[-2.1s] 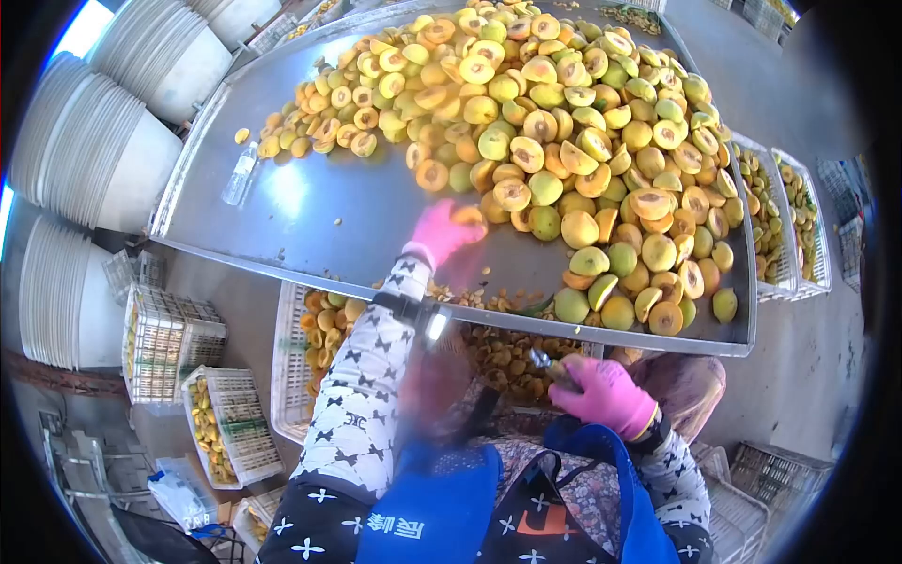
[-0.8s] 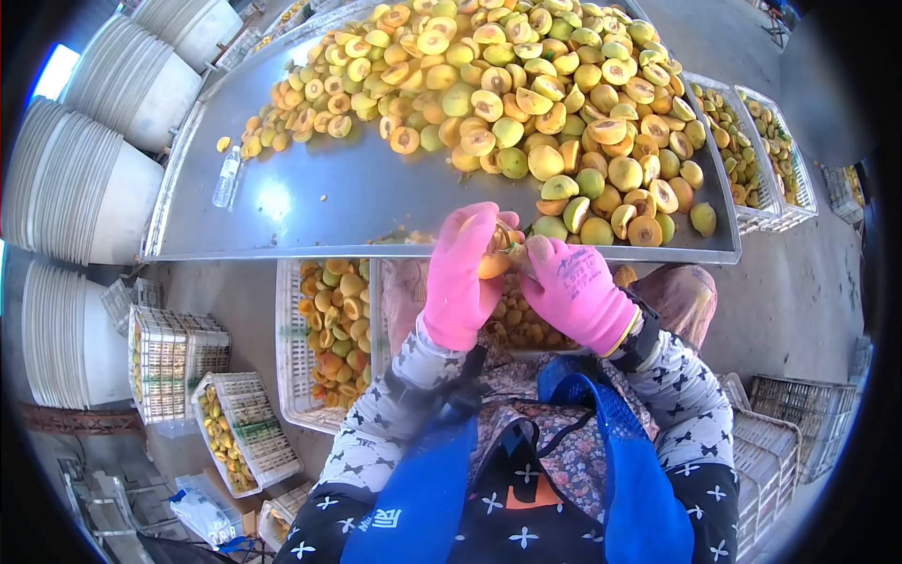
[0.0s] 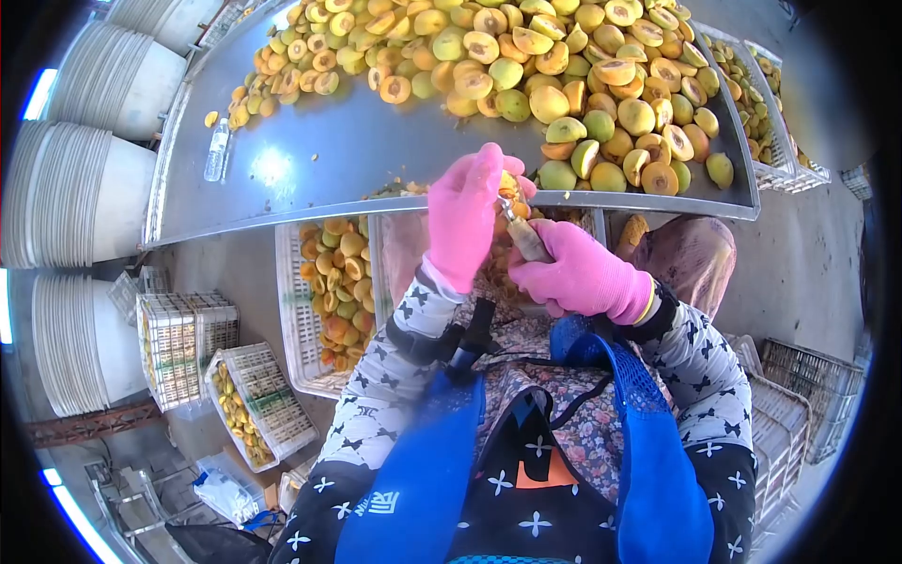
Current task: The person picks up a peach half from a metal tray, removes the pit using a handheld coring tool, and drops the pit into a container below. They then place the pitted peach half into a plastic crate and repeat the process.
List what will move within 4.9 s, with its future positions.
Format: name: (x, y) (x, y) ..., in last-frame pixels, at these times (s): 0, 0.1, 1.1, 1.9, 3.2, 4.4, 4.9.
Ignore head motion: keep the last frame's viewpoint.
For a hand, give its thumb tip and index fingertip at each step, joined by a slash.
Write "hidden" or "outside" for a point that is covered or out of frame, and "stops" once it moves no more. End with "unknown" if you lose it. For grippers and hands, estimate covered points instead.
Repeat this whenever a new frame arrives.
metal coring tool: (523, 234) (520, 238) (557, 255) (525, 199) (512, 252) (519, 264) (552, 280)
yellow peach half: (395, 89) (395, 89) (392, 85) (496, 185) (489, 218) (498, 232) hidden
left hand: (488, 151)/(513, 167) (483, 152)/(508, 165) (404, 88)/(378, 96) (492, 166)/(500, 145) (466, 158)/(506, 167) (469, 181)/(511, 189) (329, 211)/(323, 193)
right hand: (513, 275)/(519, 271) (511, 277)/(518, 274) (565, 275)/(577, 259) (533, 221)/(540, 196) (507, 290)/(511, 295) (518, 298)/(522, 297) (562, 298)/(570, 281)

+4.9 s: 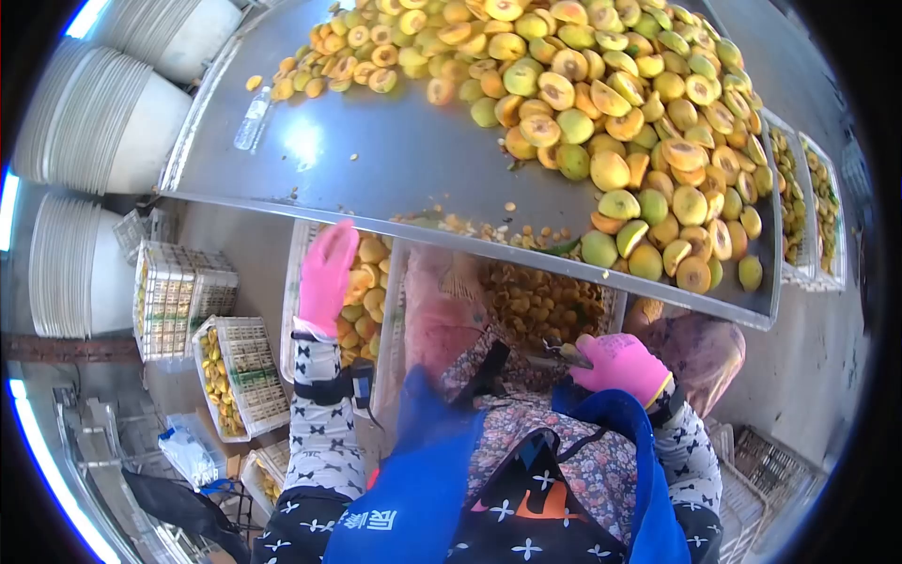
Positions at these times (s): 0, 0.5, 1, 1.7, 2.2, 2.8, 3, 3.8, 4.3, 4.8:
metal coring tool: (569, 354) (667, 293) (679, 269) (689, 266) (688, 264) (686, 254) (686, 254) (662, 315) (646, 286) (579, 340)
yellow peach half: hidden hidden hidden hidden hidden hidden hidden (582, 92) (611, 314) (547, 333)
left hand: (365, 234)/(361, 211) (334, 89)/(320, 80) (366, 44)/(363, 31) (381, 56)/(384, 42) (486, 48)/(484, 45) (379, 85)/(376, 86) (451, 93)/(445, 87) (600, 104)/(569, 77) (624, 295)/(631, 218) (531, 303)/(566, 274)
right hand: (575, 374)/(586, 359) (653, 323)/(648, 320) (676, 271)/(661, 276) (688, 281)/(672, 283) (686, 300)/(668, 289) (686, 280)/(668, 281) (687, 279)/(666, 279) (642, 337)/(637, 325) (617, 314)/(621, 282) (576, 355)/(594, 332)

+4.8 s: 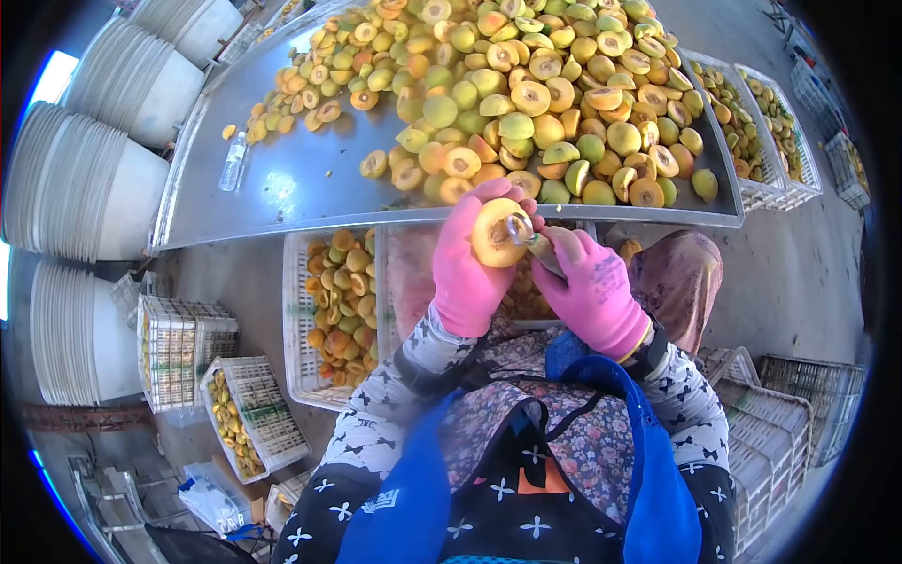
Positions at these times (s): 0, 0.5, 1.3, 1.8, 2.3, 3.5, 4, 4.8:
metal coring tool: (537, 245) (531, 265) (513, 269) (505, 283) (515, 277) (555, 269) (558, 266) (545, 254)
yellow peach half: (455, 190) (455, 190) (455, 190) (455, 190) (455, 190) (455, 190) (457, 181) (479, 229)
left hand: (476, 205)/(501, 182) (505, 216)/(512, 198) (482, 201)/(510, 209) (500, 207)/(516, 228) (494, 198)/(524, 215) (427, 195)/(412, 197) (455, 179)/(439, 161) (461, 221)/(475, 198)
right hand: (540, 262)/(548, 233) (528, 289)/(541, 270) (506, 292)/(519, 273) (502, 308)/(506, 295) (508, 298)/(514, 291) (552, 285)/(562, 268) (554, 277)/(555, 289) (533, 273)/(534, 276)

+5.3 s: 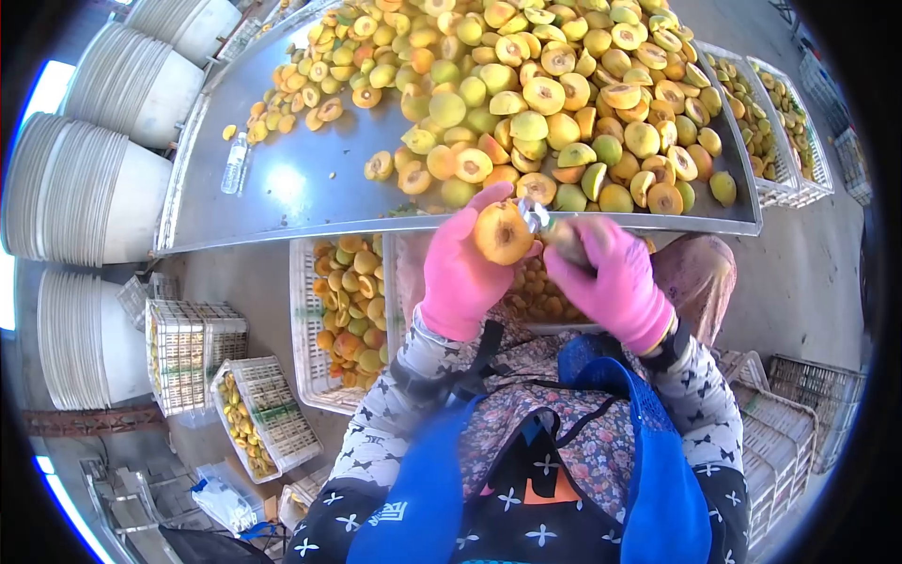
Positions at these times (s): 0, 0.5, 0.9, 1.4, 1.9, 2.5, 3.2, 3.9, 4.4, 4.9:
metal coring tool: (558, 234) (553, 260) (541, 261) (558, 256) (561, 256) (558, 267) (554, 263) (546, 283) (537, 295) (535, 290)
yellow peach half: (503, 233) (529, 253) (528, 246) (537, 247) (540, 248) (531, 252) (532, 258) (526, 258) (530, 251) (529, 250)
left hand: (504, 224)/(511, 189) (534, 240)/(546, 215) (522, 213)/(535, 207) (494, 214)/(533, 192) (522, 224)/(542, 203) (521, 214)/(533, 208) (540, 237)/(545, 218) (508, 203)/(547, 226) (512, 214)/(537, 225) (499, 201)/(539, 222)
right hand: (554, 254)/(568, 231) (572, 279)/(578, 259) (545, 283)/(556, 269) (562, 271)/(569, 243) (560, 282)/(570, 253) (565, 289)/(573, 262) (572, 286)/(577, 262) (544, 307)/(558, 286) (526, 339)/(526, 334) (526, 321)/(528, 315)

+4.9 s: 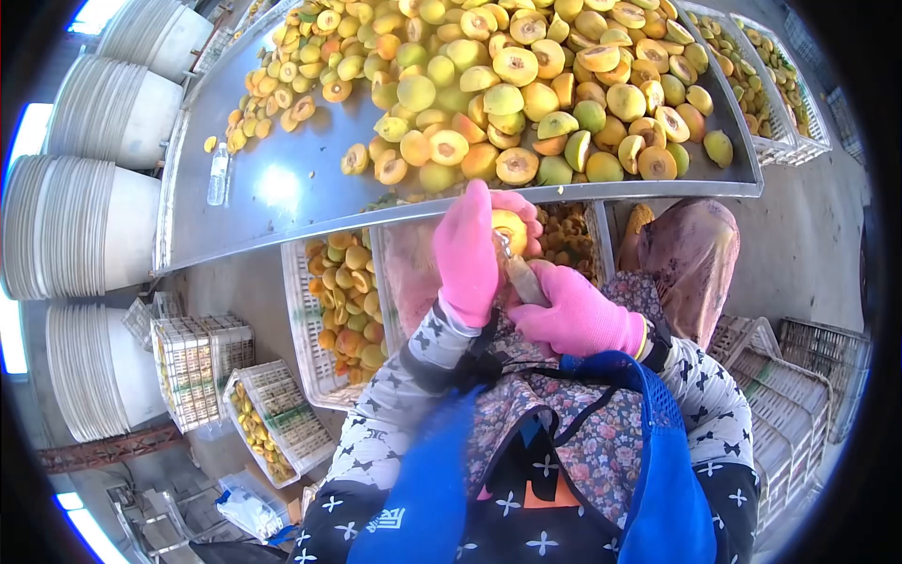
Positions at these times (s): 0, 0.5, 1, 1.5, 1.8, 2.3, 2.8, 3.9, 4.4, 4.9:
metal coring tool: (520, 275) (532, 288) (521, 315) (593, 229) (540, 217) (509, 219) (506, 263) (547, 308) (584, 230) (516, 219)
yellow peach half: (507, 234) (511, 257) (478, 257) hidden hidden hidden hidden hidden hidden hidden
orange-yellow peach half: (414, 148) (414, 148) (414, 148) (410, 143) (391, 164) (473, 206) (477, 237) hidden hidden hidden
yellow peach half: (448, 147) (448, 147) (448, 147) (448, 147) (448, 147) (448, 147) (448, 147) (448, 147) (448, 161) (481, 202)
left hand: (469, 184)/(516, 202) (499, 208)/(533, 227) (467, 209)/(500, 249) (427, 145)/(401, 126) (362, 149)/(392, 124) (478, 194)/(474, 157) (435, 189)/(492, 205) (370, 244)/(366, 224) (453, 166)/(433, 148) (474, 189)/(479, 161)
right hand: (512, 309)/(515, 303) (529, 324)/(532, 323) (527, 353)/(525, 352) (585, 248)/(585, 239) (539, 248)/(536, 208) (520, 240)/(521, 216) (504, 290)/(510, 269) (558, 333)/(570, 314) (585, 260)/(589, 234) (521, 239)/(518, 199)

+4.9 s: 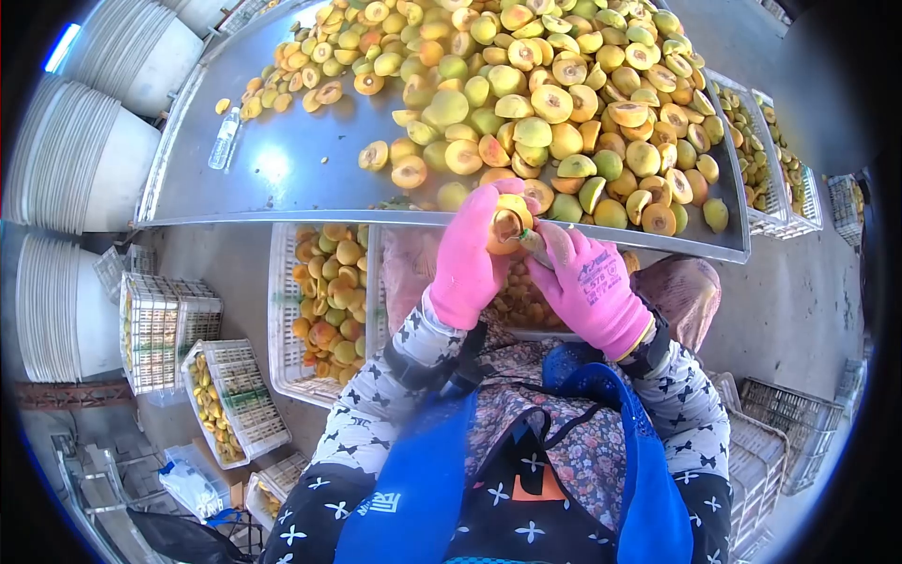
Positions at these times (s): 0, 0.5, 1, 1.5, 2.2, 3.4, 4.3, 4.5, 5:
metal coring tool: (536, 247) (523, 279) (526, 272) (522, 283) (554, 313) (532, 263) (521, 274) (523, 277) (512, 293)
yellow peach half: (409, 172) (409, 172) (409, 172) (409, 172) (409, 172) (507, 261) (511, 267) (513, 267) (511, 254)
left hand: (513, 212)/(517, 187) (519, 207)/(528, 195) (498, 184)/(531, 201) (489, 192)/(521, 214) (356, 247)/(366, 235) (526, 246)/(523, 215) (515, 229)/(512, 223) (520, 233)/(517, 228) (477, 212)/(507, 216)
right hand: (536, 266)/(542, 229) (500, 308)/(522, 293) (515, 298)/(527, 265) (510, 312)/(521, 303) (555, 340)/(559, 336) (544, 286)/(551, 263) (524, 304)/(537, 283) (524, 307)/(537, 288) (503, 322)/(511, 306)

